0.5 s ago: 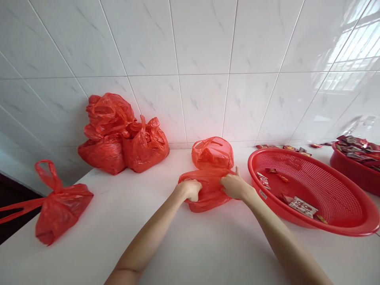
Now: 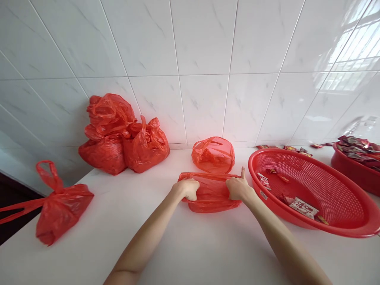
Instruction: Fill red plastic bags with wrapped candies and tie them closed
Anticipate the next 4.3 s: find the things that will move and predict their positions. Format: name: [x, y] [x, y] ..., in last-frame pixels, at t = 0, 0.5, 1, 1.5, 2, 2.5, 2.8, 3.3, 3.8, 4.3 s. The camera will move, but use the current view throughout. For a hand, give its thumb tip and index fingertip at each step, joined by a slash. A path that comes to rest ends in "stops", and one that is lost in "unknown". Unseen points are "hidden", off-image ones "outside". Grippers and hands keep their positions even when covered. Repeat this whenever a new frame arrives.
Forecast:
left hand: [191, 204]/[193, 199] [206, 182]/[212, 175] [186, 178]/[187, 165] [187, 180]/[185, 170] [187, 179]/[186, 171] [187, 177]/[187, 172] [185, 174]/[184, 170] [170, 200]/[169, 187] [177, 209]/[180, 204] [172, 209]/[175, 191]
right hand: [233, 194]/[227, 191] [228, 200]/[228, 193] [230, 204]/[226, 199] [219, 251]/[214, 250] [229, 206]/[221, 192] [232, 200]/[228, 187] [229, 202]/[223, 190] [253, 186]/[248, 179] [233, 195]/[226, 190] [237, 193]/[230, 189]

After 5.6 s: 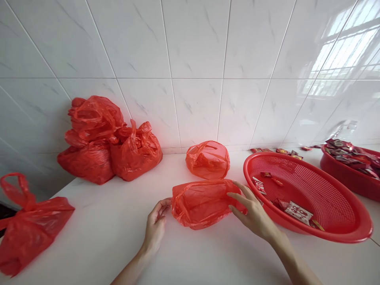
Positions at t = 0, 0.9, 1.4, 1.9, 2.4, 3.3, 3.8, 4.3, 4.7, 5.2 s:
red plastic bag: [203, 203] [203, 204] [203, 205] [203, 216] [205, 212] [208, 204] [212, 208] [208, 208] [210, 209] [212, 210]
left hand: [164, 223]/[172, 204] [162, 222]/[161, 225] [162, 222]/[160, 226] [163, 221]/[162, 227] [164, 222]/[162, 227] [162, 211]/[163, 217] [181, 208]/[194, 194] [185, 206]/[193, 195] [179, 212]/[195, 195] [187, 218]/[193, 212]
right hand: [231, 204]/[226, 195] [230, 205]/[224, 195] [227, 205]/[227, 190] [229, 203]/[229, 184] [231, 201]/[232, 183] [232, 202]/[235, 181] [243, 214]/[231, 184] [228, 207]/[211, 200] [230, 222]/[229, 207] [237, 226]/[230, 210]

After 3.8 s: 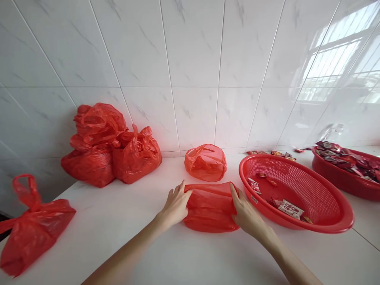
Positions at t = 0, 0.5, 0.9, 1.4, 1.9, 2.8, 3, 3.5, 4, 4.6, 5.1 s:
handful of red and dark candy packets: [275, 203] [275, 203] [275, 203] [275, 203] [275, 203] hidden hidden [262, 190] [263, 190] [258, 180] [259, 172]
left hand: [181, 208]/[193, 195] [184, 205]/[191, 196] [179, 212]/[193, 196] [186, 218]/[192, 212] [192, 227]/[201, 207] [228, 270]/[234, 277] [237, 281]/[234, 281] [239, 280]/[236, 281] [234, 274]/[236, 282] stops
right hand: [240, 213]/[228, 184] [225, 205]/[208, 200] [227, 221]/[226, 206] [234, 225]/[228, 210] [236, 226]/[224, 200] [269, 207]/[251, 188] unknown

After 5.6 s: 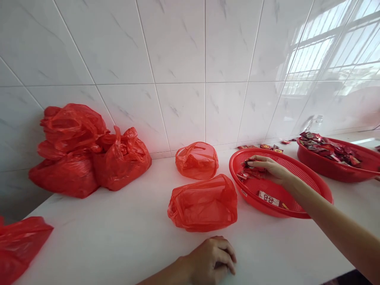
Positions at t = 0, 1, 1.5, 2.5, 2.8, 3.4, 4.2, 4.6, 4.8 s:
handful of red and dark candy packets: [254, 170] [208, 193] [211, 194] [210, 197] [206, 197] [204, 206] stops
small dark red wrapped candy: [252, 169] [252, 169] [252, 169] [252, 169] [251, 170] [250, 172] [208, 185] [199, 192] hidden
left hand: [227, 271]/[235, 280] [199, 185]/[200, 188] [201, 196]/[201, 198] [210, 196]/[209, 201] [205, 196]/[198, 204] [193, 194]/[198, 190] [184, 199]/[187, 196] [180, 213]/[185, 203] [173, 220]/[180, 209]
right hand: [246, 163]/[248, 161] [210, 201]/[204, 184] [217, 191]/[215, 176] [219, 187]/[217, 187] [248, 164]/[248, 160] [253, 178]/[248, 176] [210, 190]/[207, 189] [227, 205]/[222, 204] [234, 201]/[226, 204]

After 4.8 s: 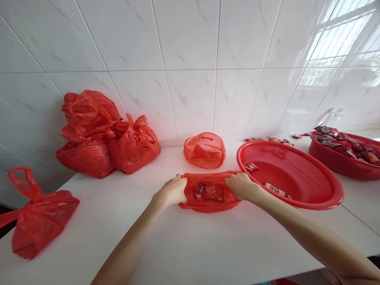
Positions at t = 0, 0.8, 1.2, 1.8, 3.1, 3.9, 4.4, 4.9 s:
red plastic bag: [210, 192] [204, 179] [206, 178] [223, 169] [235, 157] [229, 158] [219, 157] [213, 162]
handful of red and dark candy packets: [210, 192] [201, 181] [202, 185] [206, 179] hidden hidden hidden hidden
left hand: [182, 201]/[188, 193] [178, 165]/[176, 166] [190, 175]/[183, 165] [162, 190]/[177, 167] [227, 142]/[223, 131] [198, 131]/[200, 127] [180, 154]/[183, 146] [170, 144]/[173, 144]
right hand: [239, 189]/[231, 191] [235, 139]/[230, 137] [234, 139]/[230, 137] [233, 142]/[230, 141] [229, 151]/[221, 135] [227, 140]/[218, 145] [231, 129]/[226, 139] [227, 130]/[222, 143]

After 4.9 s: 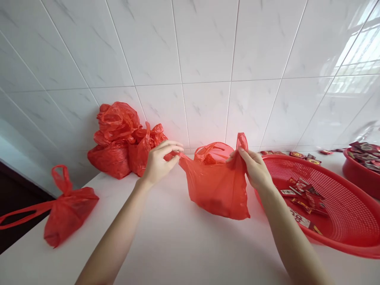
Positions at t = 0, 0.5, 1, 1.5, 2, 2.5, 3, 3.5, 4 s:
red plastic bag: [218, 187] [215, 187] [214, 181] [218, 183] [219, 180] [215, 202] [216, 190] [218, 201] [221, 199]
left hand: [180, 154]/[183, 155] [204, 201]/[203, 179] [184, 158]/[179, 171] [179, 159]/[185, 158] [187, 153]/[195, 158] [218, 150]/[227, 158] [201, 141]/[213, 145] [224, 160]/[217, 168] [217, 163]/[215, 163]
right hand: [238, 145]/[233, 157] [235, 145]/[231, 156] [249, 141]/[253, 159] [247, 141]/[245, 158] [244, 143]/[237, 155] [222, 156]/[218, 175] [226, 154]/[226, 166] [213, 172]/[216, 179] [220, 155]/[224, 172]

